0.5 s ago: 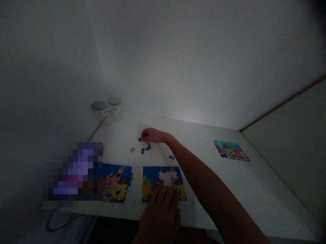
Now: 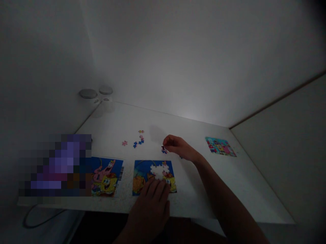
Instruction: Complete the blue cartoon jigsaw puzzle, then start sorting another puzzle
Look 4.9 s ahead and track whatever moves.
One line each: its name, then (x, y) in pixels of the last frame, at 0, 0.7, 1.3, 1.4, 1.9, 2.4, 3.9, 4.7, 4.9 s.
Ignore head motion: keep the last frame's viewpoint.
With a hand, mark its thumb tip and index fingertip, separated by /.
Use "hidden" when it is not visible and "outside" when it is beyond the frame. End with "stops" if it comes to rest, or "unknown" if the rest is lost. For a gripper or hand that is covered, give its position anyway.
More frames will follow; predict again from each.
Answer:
dark red and pink puzzle piece: (163, 148) (163, 171) (165, 170) (165, 171) (164, 170) (164, 170) hidden hidden hidden
blue and pink puzzle piece: (165, 152) (165, 152) (165, 152) (165, 152) (165, 152) (163, 150) (164, 151) (167, 160) (169, 151)
right hand: (165, 149)/(164, 146) (167, 168)/(162, 172) (167, 167)/(162, 171) (167, 167)/(163, 171) (169, 155)/(168, 156) (165, 153)/(162, 152) (166, 153)/(162, 151) (173, 159)/(169, 160) (173, 150)/(168, 149)

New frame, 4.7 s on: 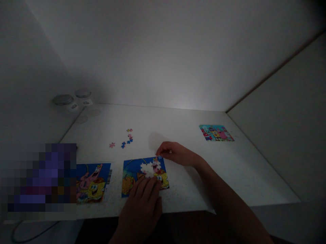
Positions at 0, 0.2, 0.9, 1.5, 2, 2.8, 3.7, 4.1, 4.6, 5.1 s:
blue and pink puzzle piece: (158, 156) (162, 146) stops
blue puzzle piece: (123, 144) (123, 144) (123, 144) (123, 144) (123, 144) (123, 144) (135, 148) (140, 146) (146, 148) (150, 150)
right hand: (162, 155)/(159, 157) (163, 145)/(159, 145) (135, 130)/(131, 130) (155, 123)/(149, 122) (173, 149)/(170, 144) (125, 146)/(122, 141) (135, 150)/(133, 148) (141, 150)/(139, 148) (146, 151)/(145, 149) (151, 154)/(149, 151)

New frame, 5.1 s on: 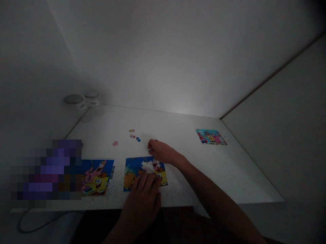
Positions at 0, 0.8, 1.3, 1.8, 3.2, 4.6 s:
blue puzzle piece: (150, 149) (154, 152) hidden hidden (161, 160) (160, 162)
left hand: (158, 192)/(161, 181) (159, 190)/(162, 179) (158, 192)/(161, 181) (158, 192)/(160, 180) (159, 190)/(162, 178) (146, 197)/(150, 185)
right hand: (151, 152)/(149, 150) (155, 152)/(155, 151) (156, 148)/(154, 146) (157, 153)/(156, 151) (161, 164)/(157, 164) (175, 155)/(173, 150)

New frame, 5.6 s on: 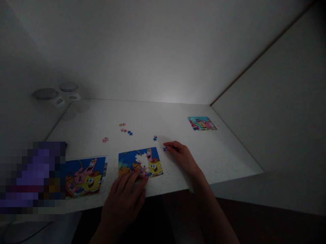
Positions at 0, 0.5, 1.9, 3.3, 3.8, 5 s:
blue puzzle piece with a pale mark: (165, 148) (165, 149) (138, 156) hidden hidden (154, 139)
dark blue puzzle piece: (130, 133) (130, 133) (130, 133) (132, 135) (137, 147) (135, 158)
right hand: (167, 148)/(164, 145) (167, 148)/(163, 146) (141, 154)/(137, 155) (132, 137)/(131, 135) (137, 148)/(136, 147) (137, 159)/(133, 158)

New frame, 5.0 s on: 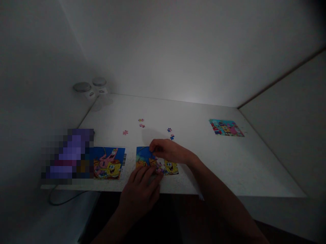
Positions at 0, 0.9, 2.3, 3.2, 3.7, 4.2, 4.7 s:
blue and pink puzzle piece: (170, 129) (170, 129) (171, 132) (164, 139) (156, 149) (156, 150) (156, 153)
left hand: (158, 186)/(162, 175) (157, 185)/(163, 175) (157, 184)/(163, 173) (154, 173)/(158, 164) stops
right hand: (155, 154)/(151, 153) (155, 151)/(152, 152) (171, 134)/(170, 132) (166, 141)/(165, 140) (159, 152)/(155, 152) (158, 156)/(155, 152) (158, 158)/(156, 157)

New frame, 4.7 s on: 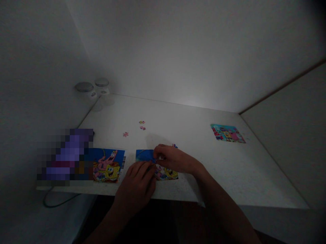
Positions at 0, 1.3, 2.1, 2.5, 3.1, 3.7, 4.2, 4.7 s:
yellow and pink puzzle piece: (142, 122) (142, 122) (142, 122) (142, 122) (142, 122) (142, 122) (142, 122) (148, 126)
right hand: (158, 162)/(155, 161) (159, 157)/(158, 157) (159, 156)/(158, 157) (159, 156)/(158, 158) (160, 155)/(161, 154) (156, 139)/(153, 136) (143, 126)/(142, 123) (147, 127)/(148, 126)

